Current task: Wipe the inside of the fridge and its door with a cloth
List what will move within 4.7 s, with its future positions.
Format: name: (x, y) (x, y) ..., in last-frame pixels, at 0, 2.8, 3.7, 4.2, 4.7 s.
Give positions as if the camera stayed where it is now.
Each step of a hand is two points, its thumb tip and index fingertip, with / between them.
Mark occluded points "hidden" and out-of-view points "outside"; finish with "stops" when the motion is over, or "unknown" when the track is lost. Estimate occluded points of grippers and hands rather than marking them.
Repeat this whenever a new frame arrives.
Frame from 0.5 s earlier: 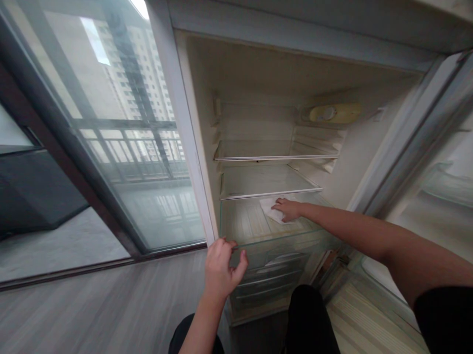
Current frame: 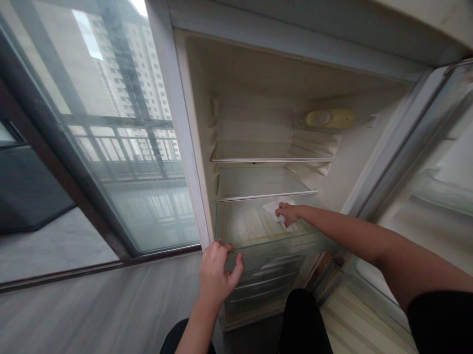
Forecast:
white cloth: (279, 211) hidden (237, 222) hidden hidden

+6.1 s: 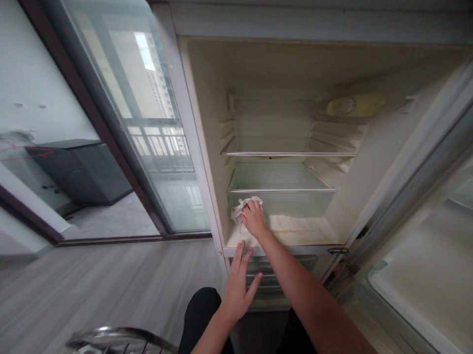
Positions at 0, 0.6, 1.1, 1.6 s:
white cloth: (244, 208) (315, 200) (255, 218) (298, 218)
left hand: (256, 273)/(254, 251) (237, 281)/(238, 264) (255, 305)/(252, 316) (237, 316)/(238, 319)
right hand: (240, 214)/(240, 209) (301, 205)/(304, 204) (254, 223)/(255, 220) (292, 226)/(292, 221)

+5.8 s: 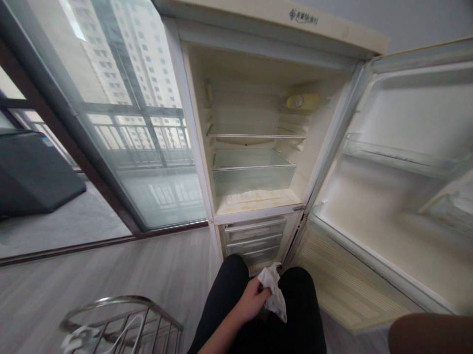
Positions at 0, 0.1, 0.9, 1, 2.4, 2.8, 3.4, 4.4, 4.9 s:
white cloth: (273, 290) (271, 287) (270, 265) (270, 264) (309, 283) (302, 307) hidden (344, 153) (348, 149)
upper fridge door with clear bins: (403, 187) (403, 187) (403, 187) (403, 187) (403, 187) (403, 187) (403, 187) outside outside
left hand: (273, 290)/(276, 284) (271, 286)/(273, 281) (249, 273)/(260, 265) (248, 275)/(258, 265) outside/(327, 313) (302, 318)/(304, 299) (315, 330)/(325, 287) (336, 239)/(333, 232) (345, 245)/(344, 235)

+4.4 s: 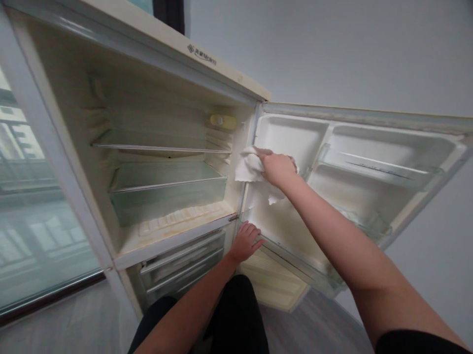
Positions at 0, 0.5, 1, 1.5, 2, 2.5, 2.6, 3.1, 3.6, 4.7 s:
white cloth: (256, 169) (257, 166) (270, 157) (281, 149) (290, 152) (267, 138) (266, 133) (270, 197) (271, 185) (290, 239)
upper fridge door with clear bins: (336, 192) (330, 192) (322, 187) (323, 187) (324, 189) (326, 190) (325, 190) (324, 192) (323, 191) (318, 192)
left hand: (263, 240)/(261, 235) (269, 243)/(268, 235) (270, 243)/(272, 230) (267, 244)/(269, 229) (265, 245)/(268, 230) (264, 246)/(268, 231) (264, 246)/(268, 231) stops
right hand: (265, 167)/(262, 163) (271, 170)/(281, 167) unknown

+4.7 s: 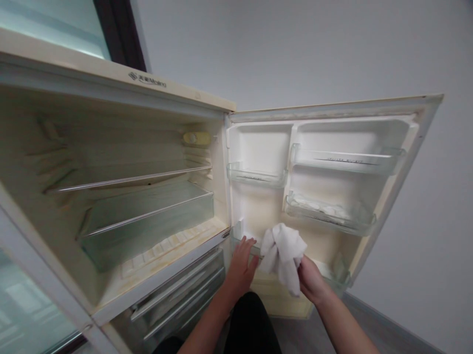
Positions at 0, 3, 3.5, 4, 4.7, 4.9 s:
white cloth: (283, 253) hidden hidden hidden (313, 163) (339, 166)
upper fridge door with clear bins: (303, 195) (304, 198) (304, 198) (297, 192) (291, 187) (288, 183)

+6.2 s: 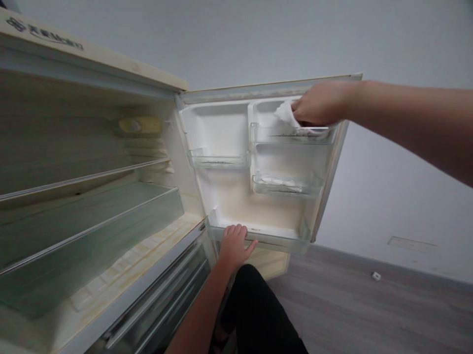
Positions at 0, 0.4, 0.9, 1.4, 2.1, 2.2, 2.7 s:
white cloth: (294, 118) (331, 96) (333, 134) (308, 156) (309, 151) (335, 141) (303, 157)
left hand: (254, 240)/(247, 238) (254, 239)/(247, 238) (259, 232)/(251, 229) (260, 231)/(252, 228) (259, 234)/(251, 230) (259, 235)/(251, 230) (256, 238)/(249, 232)
right hand: (300, 118)/(318, 118) (321, 112)/(326, 100) (319, 153)/(322, 147) (296, 169)/(293, 158) (295, 157)/(293, 153) (315, 154)/(312, 152) (290, 186)/(291, 177)

